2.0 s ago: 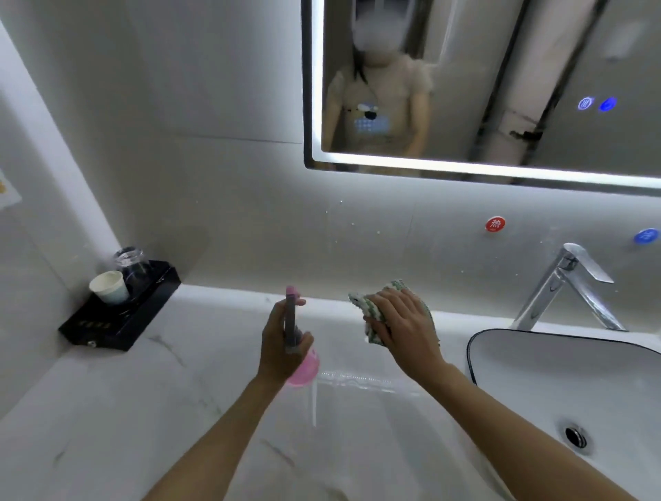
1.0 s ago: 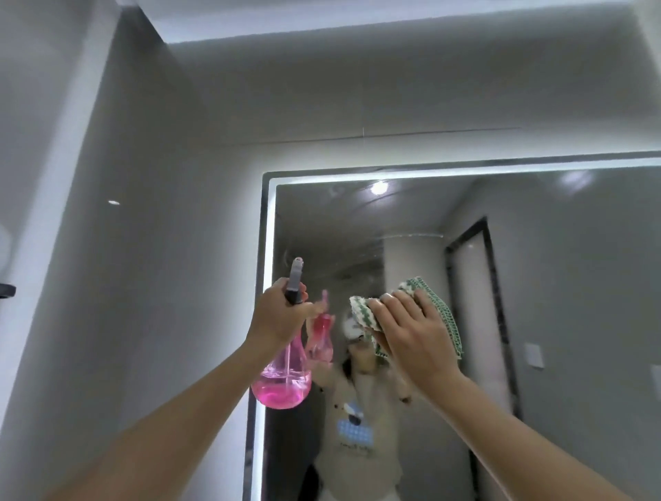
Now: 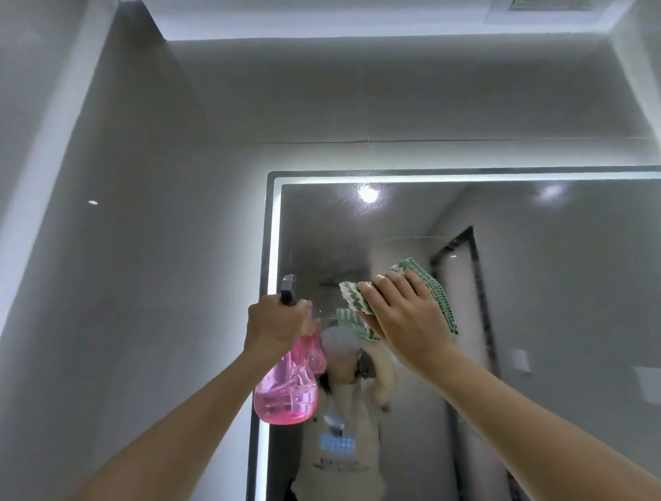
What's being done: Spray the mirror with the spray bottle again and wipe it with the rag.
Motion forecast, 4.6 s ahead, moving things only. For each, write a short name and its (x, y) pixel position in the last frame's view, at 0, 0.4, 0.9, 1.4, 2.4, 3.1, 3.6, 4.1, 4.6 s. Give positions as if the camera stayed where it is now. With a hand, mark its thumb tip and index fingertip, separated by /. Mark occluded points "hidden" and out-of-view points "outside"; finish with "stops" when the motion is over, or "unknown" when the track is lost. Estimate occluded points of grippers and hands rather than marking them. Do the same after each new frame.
pink spray bottle: (286, 362) (284, 492) outside outside outside (577, 379) (567, 357) outside outside
green and white striped rag: (402, 300) (414, 360) (428, 467) (474, 493) outside outside outside outside outside
left hand: (297, 299)/(299, 320) (301, 401)/(296, 439) outside outside outside (568, 320)/(573, 334) (561, 301)/(567, 317) outside outside
right hand: (361, 296)/(368, 284) (374, 356)/(381, 340) (374, 455)/(386, 435) (425, 464)/(438, 446) outside outside outside outside outside

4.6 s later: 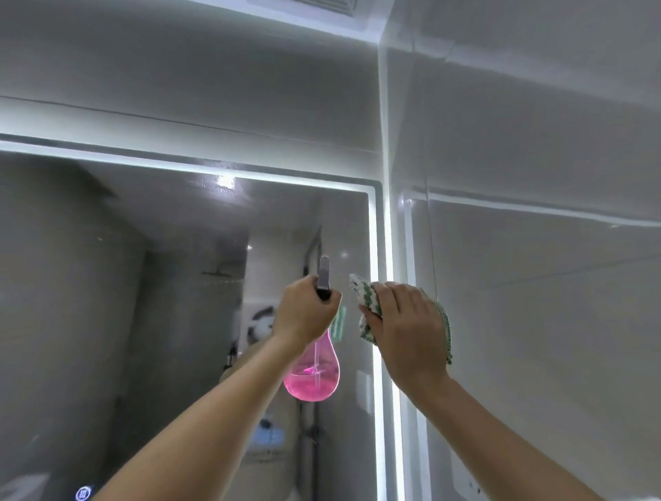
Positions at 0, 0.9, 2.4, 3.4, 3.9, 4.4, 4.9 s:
pink spray bottle: (315, 341) outside hidden outside outside outside outside
green and white striped rag: (401, 315) (425, 465) outside outside outside outside outside
left hand: (330, 288)/(326, 304) (319, 498)/outside unknown
right hand: (365, 301)/(383, 288) (381, 444)/(398, 424) outside outside outside outside outside

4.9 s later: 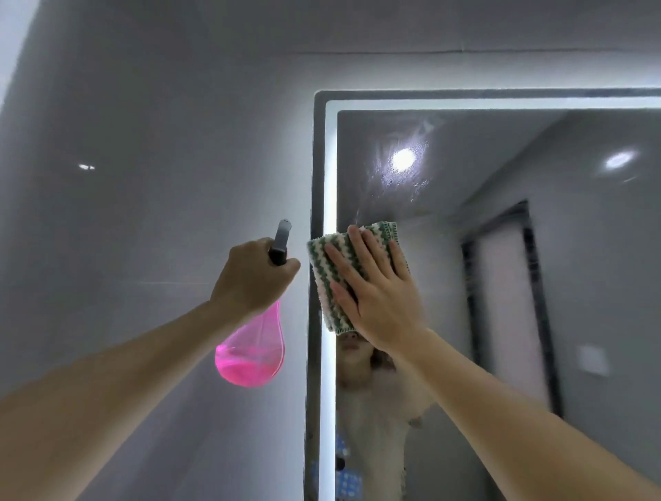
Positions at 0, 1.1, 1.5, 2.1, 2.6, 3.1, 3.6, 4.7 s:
pink spray bottle: (258, 318) (292, 187) (302, 182) (276, 260) (240, 433) outside outside (343, 480)
green and white striped rag: (357, 276) (395, 123) (459, 137) (382, 187) (338, 325) outside outside (413, 371)
left hand: (287, 255)/(278, 269) (322, 134)/(310, 148) (332, 123)/(319, 142) (304, 203)/(289, 222) (269, 357)/(268, 357) outside outside (363, 388)/(354, 404)
right hand: (337, 275)/(335, 243) (376, 114)/(379, 81) (439, 127)/(449, 94) (357, 179)/(362, 143) (313, 334)/(311, 295) outside/(302, 497) outside (401, 382)/(387, 340)

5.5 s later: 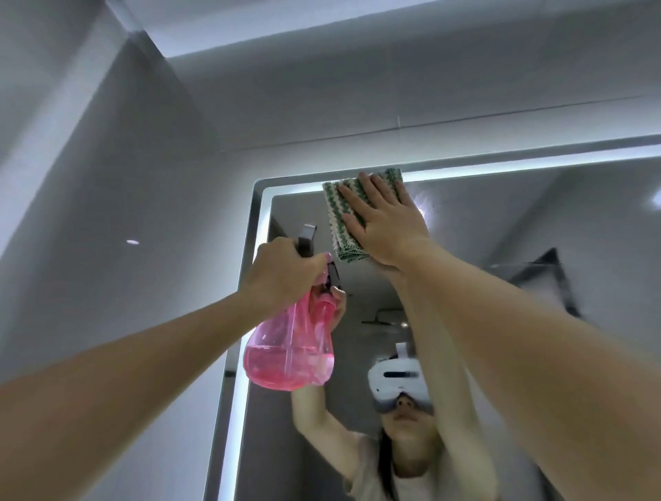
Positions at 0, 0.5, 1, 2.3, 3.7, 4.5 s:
pink spray bottle: (289, 320) (293, 316) outside hidden (409, 339) (500, 296)
green and white striped rag: (367, 213) (401, 227) (419, 391) outside (470, 227) (534, 187)
left hand: (318, 254)/(310, 274) (318, 246)/(313, 263) (333, 431)/(330, 485) outside (433, 262)/(431, 292) (515, 225)/(527, 247)
right hand: (344, 210)/(342, 178) (376, 222)/(379, 189) (393, 399)/(390, 350) outside (446, 223)/(445, 187) (513, 182)/(512, 147)

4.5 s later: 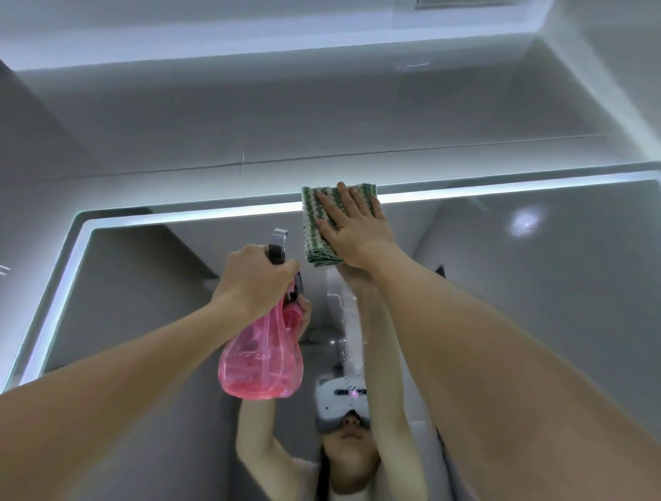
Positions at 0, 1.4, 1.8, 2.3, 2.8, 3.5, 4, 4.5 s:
pink spray bottle: (264, 329) outside outside outside outside (372, 389) (341, 292) (408, 302)
green and white striped rag: (340, 223) outside outside outside outside (430, 281) (406, 216) (451, 210)
left hand: (289, 261)/(284, 282) outside outside outside outside (384, 299)/(398, 327) (362, 224)/(352, 246) (424, 234)/(420, 254)
right hand: (318, 218)/(323, 188) outside outside outside outside (406, 282)/(405, 243) (389, 209)/(389, 179) (434, 203)/(436, 174)

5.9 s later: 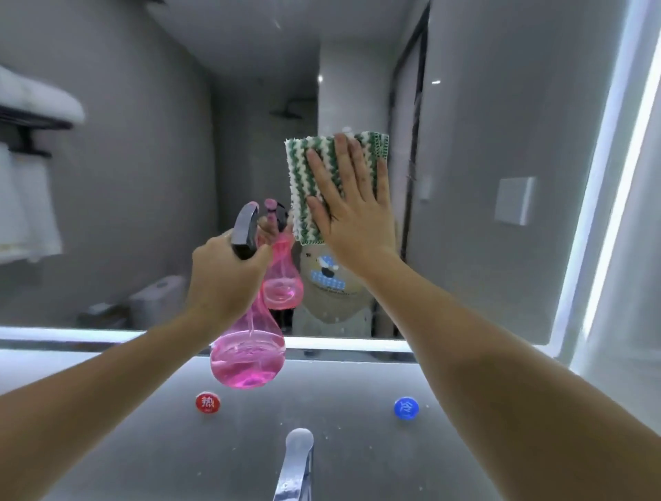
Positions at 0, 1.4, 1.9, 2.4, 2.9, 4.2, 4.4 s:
pink spray bottle: (248, 313) (146, 433) (62, 410) (128, 414) (214, 382) outside outside
green and white striped rag: (338, 187) (257, 312) (177, 304) (220, 311) (268, 291) outside outside
left hand: (268, 237)/(272, 238) (165, 361)/(153, 386) (97, 346)/(59, 370) (163, 358)/(141, 372) (236, 327)/(216, 340) outside outside
right hand: (314, 194)/(319, 147) (231, 313)/(235, 279) (153, 305)/(152, 271) (210, 318)/(198, 287) (259, 302)/(242, 273) outside outside

